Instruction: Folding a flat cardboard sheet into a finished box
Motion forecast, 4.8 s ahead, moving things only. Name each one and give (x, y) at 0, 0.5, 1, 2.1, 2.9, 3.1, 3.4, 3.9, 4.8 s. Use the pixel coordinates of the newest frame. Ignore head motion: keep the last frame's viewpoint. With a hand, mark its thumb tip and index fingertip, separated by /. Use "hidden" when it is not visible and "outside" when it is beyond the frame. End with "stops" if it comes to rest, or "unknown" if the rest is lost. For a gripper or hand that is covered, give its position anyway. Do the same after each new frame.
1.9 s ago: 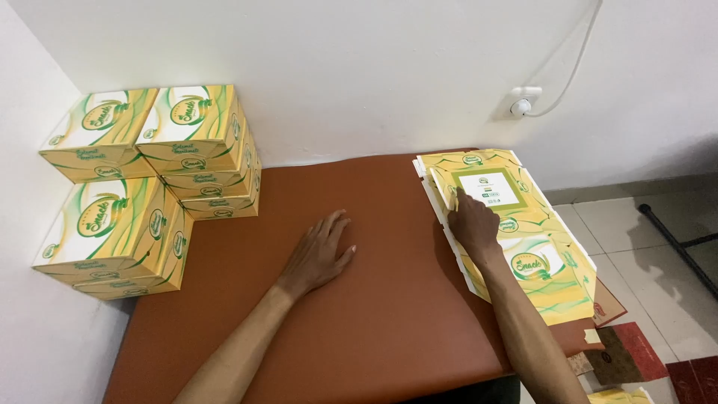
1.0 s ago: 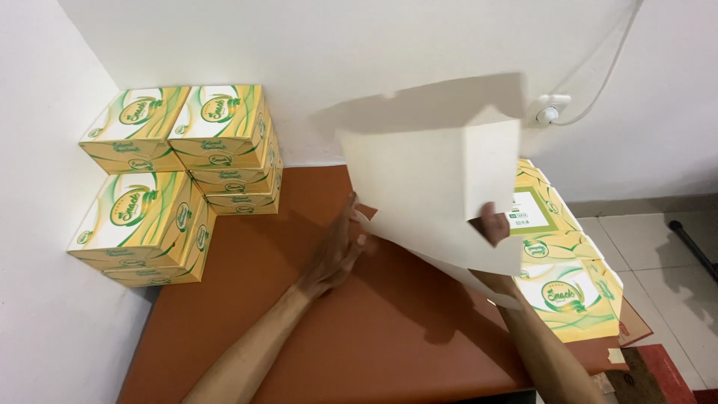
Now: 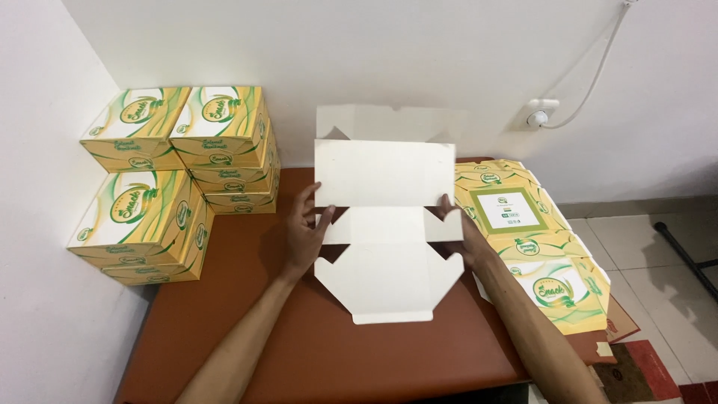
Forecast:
yellow and white cardboard box sheet: (387, 213) (363, 214) stops
left hand: (330, 209)/(316, 184) (344, 232)/(319, 195) (363, 247)/(355, 222) (368, 257)/(374, 250) (344, 231)/(335, 235) (329, 220)/(320, 234) (334, 213)/(339, 214) (337, 236)/(338, 228) (339, 283)/(338, 277)
right hand: (445, 185)/(440, 210) (415, 231)/(414, 197) (426, 213)/(424, 202) (401, 247)/(400, 239) (403, 261)/(398, 252) (397, 258)/(397, 252) (396, 258)/(388, 244) (398, 260)/(367, 253) (400, 262)/(368, 254)

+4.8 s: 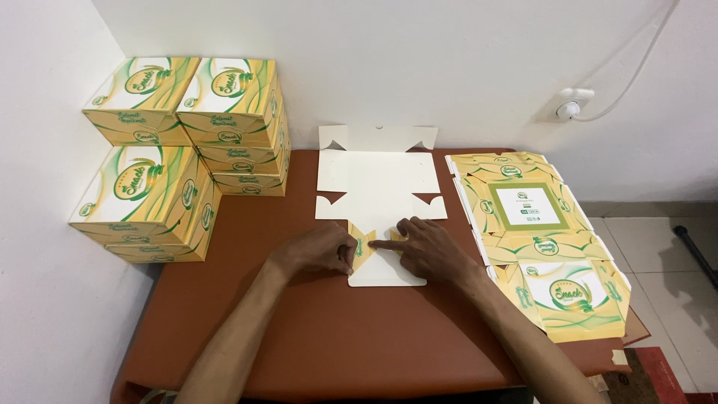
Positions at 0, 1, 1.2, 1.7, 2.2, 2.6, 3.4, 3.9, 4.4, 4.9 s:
left hand: (346, 274)/(346, 268) (360, 293)/(347, 265) (360, 293)/(346, 263) (372, 276)/(349, 263) (375, 277)/(353, 263) (370, 281)/(352, 262) (369, 281)/(352, 262) (367, 267)/(355, 259) (373, 257)/(377, 234) (384, 259)/(392, 216)
right hand: (410, 255)/(377, 245) (414, 259)/(420, 249) (401, 294)/(408, 257) (395, 273)/(405, 256) (384, 274)/(404, 254) (386, 281)/(400, 253) (406, 285)/(401, 249) (401, 275)/(395, 254) (420, 218)/(434, 197) (411, 216)/(403, 208)

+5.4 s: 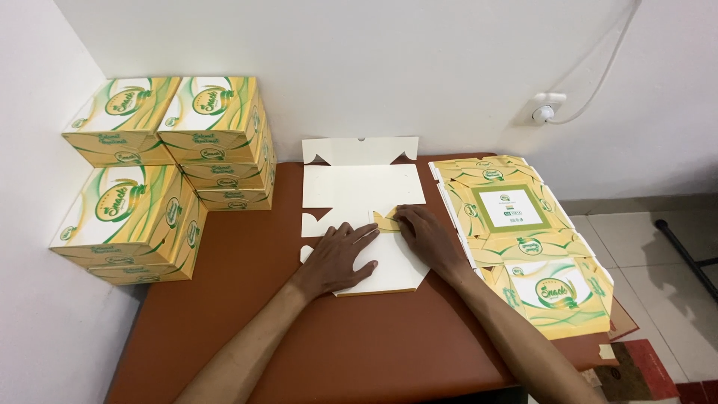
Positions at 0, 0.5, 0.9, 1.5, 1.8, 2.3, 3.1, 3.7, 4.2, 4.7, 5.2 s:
left hand: (373, 264)/(380, 234) (372, 264)/(380, 236) (330, 232)/(310, 210) (324, 213)/(325, 200) (334, 228)/(337, 210) (331, 219)/(329, 219) (332, 243)/(324, 246) (338, 238)/(339, 199) (337, 250)/(335, 246) (357, 291)/(359, 281) (345, 220)/(334, 205)
right hand: (401, 224)/(397, 215) (401, 236)/(397, 230) (392, 238)/(394, 226) (384, 245)/(389, 239) (387, 247)/(364, 240) (387, 245)/(363, 243) (387, 246)/(363, 242) (395, 235)/(383, 212) (408, 221)/(410, 231) (428, 212)/(408, 229) (408, 228)/(404, 220)

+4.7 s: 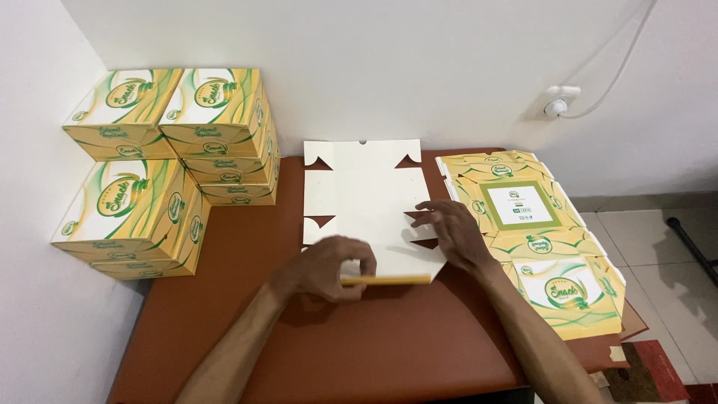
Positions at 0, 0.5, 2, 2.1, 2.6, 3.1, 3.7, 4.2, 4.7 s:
yellow and white cardboard box sheet: (366, 219) (367, 200) (373, 230) (373, 230) (373, 229) (372, 229) (373, 230) (377, 219) (376, 225)
left hand: (362, 290)/(365, 279) (351, 217)/(340, 202) (341, 221)/(331, 209) (341, 222)/(342, 212) (376, 246)/(358, 211) (380, 254)/(360, 210) (358, 246)/(338, 197) (354, 227)/(334, 170) (341, 226)/(341, 242)
right hand: (436, 209)/(415, 226) (416, 226)/(412, 217) (400, 226)/(412, 209) (404, 225)/(403, 205) (378, 253)/(382, 213) (374, 263)/(380, 212) (395, 239)/(406, 193) (401, 223)/(426, 172) (436, 223)/(415, 236)

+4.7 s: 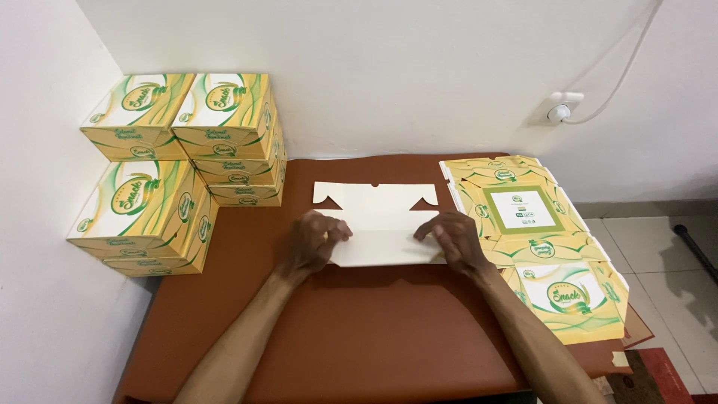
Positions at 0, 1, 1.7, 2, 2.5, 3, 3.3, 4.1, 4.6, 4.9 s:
yellow and white cardboard box sheet: (378, 227) (378, 238) (377, 237) (376, 238) (380, 242) (380, 257) (371, 267) (380, 250) (376, 232) (373, 219)
left hand: (344, 227)/(344, 243) (375, 265)/(370, 234) (391, 270)/(379, 237) (390, 272)/(384, 234) (376, 278)/(390, 246) (381, 273)/(365, 261) (364, 271)/(367, 250) (360, 237)/(368, 228) (371, 285)/(373, 246) (364, 263)/(362, 229)
right hand: (438, 225)/(417, 238) (395, 244)/(389, 234) (412, 235)/(396, 234) (414, 235)/(397, 235) (428, 222)/(408, 219) (430, 230)/(413, 227) (415, 246)/(404, 250) (416, 219)/(405, 208) (434, 211)/(419, 192) (430, 217)/(429, 213)

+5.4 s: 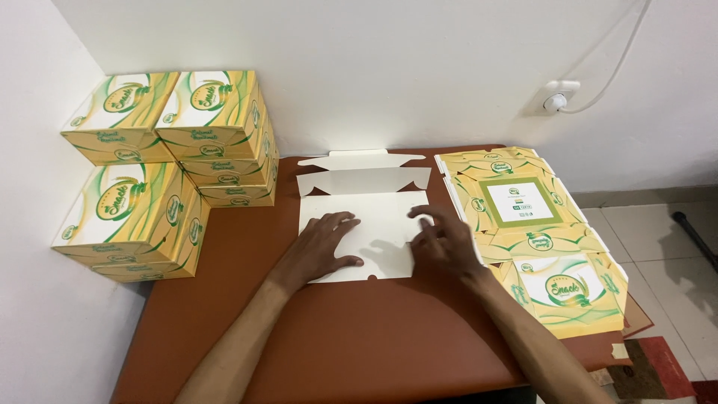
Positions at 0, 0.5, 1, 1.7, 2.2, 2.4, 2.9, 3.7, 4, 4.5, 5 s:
left hand: (360, 263)/(357, 224) (374, 273)/(374, 254) (373, 274)/(373, 258) (373, 273)/(374, 255) (322, 222)/(312, 237) (325, 215)/(320, 232) (346, 237)/(348, 233) (328, 270)/(329, 264) (328, 281)/(331, 274) (333, 291)/(365, 233) (333, 256)/(323, 250)
right hand: (421, 223)/(413, 213) (394, 254)/(390, 254) (407, 258)/(409, 254) (409, 275)/(404, 260) (397, 265)/(396, 261) (393, 267)/(399, 264) (387, 263)/(363, 268) (389, 263)/(363, 269) (390, 264)/(362, 269) (379, 279)/(362, 251) (414, 248)/(433, 242)

